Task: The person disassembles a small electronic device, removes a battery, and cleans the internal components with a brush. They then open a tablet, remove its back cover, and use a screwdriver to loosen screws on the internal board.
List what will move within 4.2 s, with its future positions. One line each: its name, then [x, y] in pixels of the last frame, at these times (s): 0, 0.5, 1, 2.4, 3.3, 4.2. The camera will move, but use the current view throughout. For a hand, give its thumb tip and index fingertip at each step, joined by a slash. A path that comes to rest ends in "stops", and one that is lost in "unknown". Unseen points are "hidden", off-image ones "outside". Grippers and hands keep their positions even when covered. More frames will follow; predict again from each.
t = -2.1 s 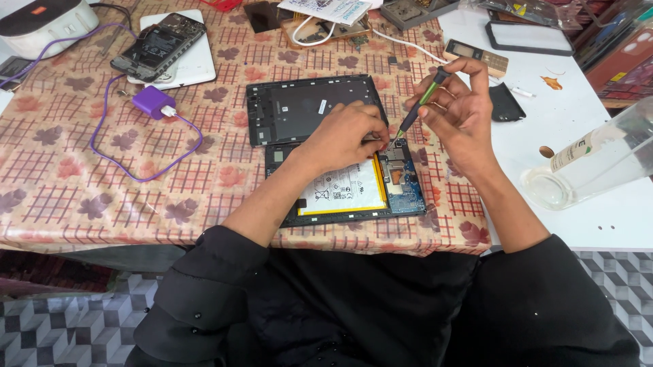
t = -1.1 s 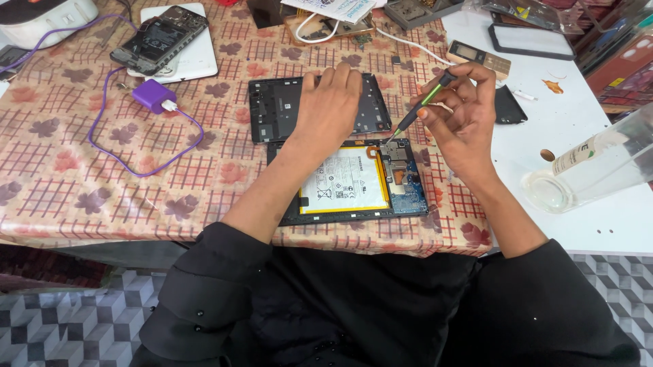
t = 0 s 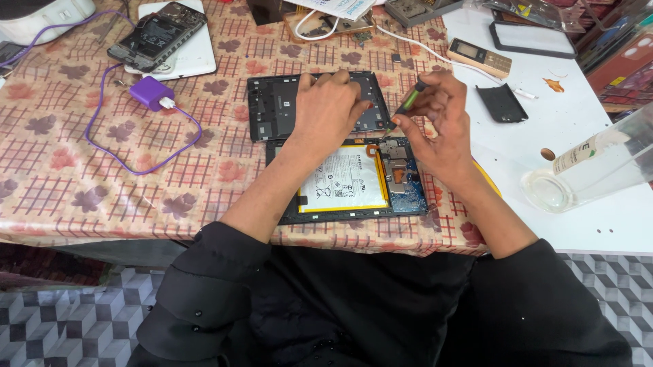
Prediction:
left hand: [364, 105]/[352, 105] [367, 111]/[357, 111] [370, 132]/[370, 128] stops

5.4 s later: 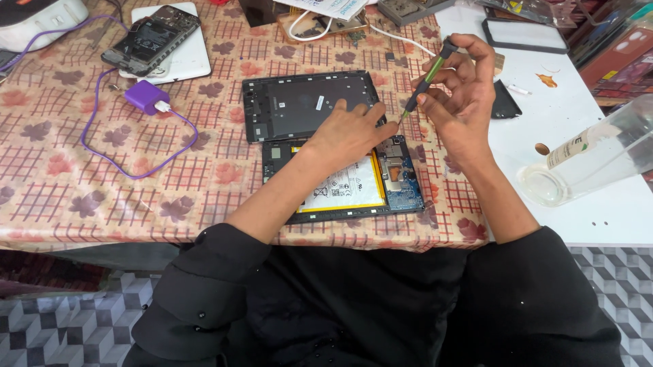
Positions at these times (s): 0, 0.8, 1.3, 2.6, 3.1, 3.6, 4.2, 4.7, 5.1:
green and black precision screwdriver: [424, 85] [427, 84] [421, 87] [402, 99] [400, 99] [401, 101] [404, 100] [418, 94] [415, 100]
left hand: [372, 139]/[389, 127] [368, 143]/[380, 134] [365, 147]/[379, 133] [356, 141]/[368, 143] [355, 141]/[366, 143] [354, 141]/[365, 143] [371, 140]/[376, 134] [378, 137]/[377, 131] [364, 140]/[376, 127]
right hand: [420, 96]/[456, 46] [421, 95]/[464, 46] [413, 99]/[452, 48] [392, 112]/[426, 60] [396, 111]/[426, 67] [395, 109]/[426, 74] [404, 103]/[431, 71] [422, 97]/[455, 63] [414, 104]/[448, 72]

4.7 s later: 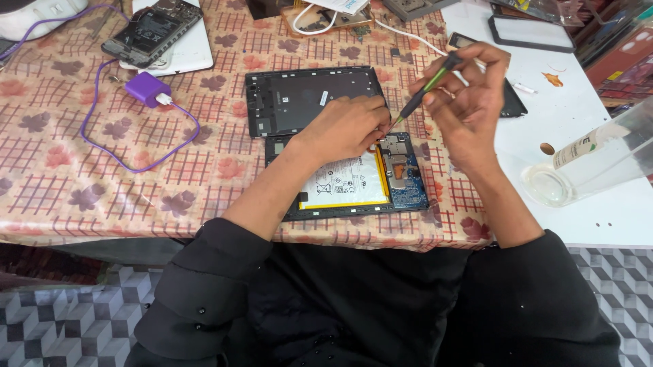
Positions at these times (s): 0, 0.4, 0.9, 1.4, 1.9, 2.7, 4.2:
green and black precision screwdriver: [423, 91] [419, 98] [411, 103] [410, 106] [404, 109] stops
left hand: [381, 134]/[379, 128] [367, 137]/[379, 124] [344, 108]/[355, 89] [352, 102]/[356, 96] [369, 124]/[369, 118] [375, 158]/[377, 147] [361, 141]/[378, 145]
right hand: [427, 94]/[462, 61] [419, 102]/[455, 69] [409, 110]/[438, 78] [408, 111]/[437, 81] [398, 123]/[423, 80] [407, 116]/[431, 76] [398, 125]/[423, 77]

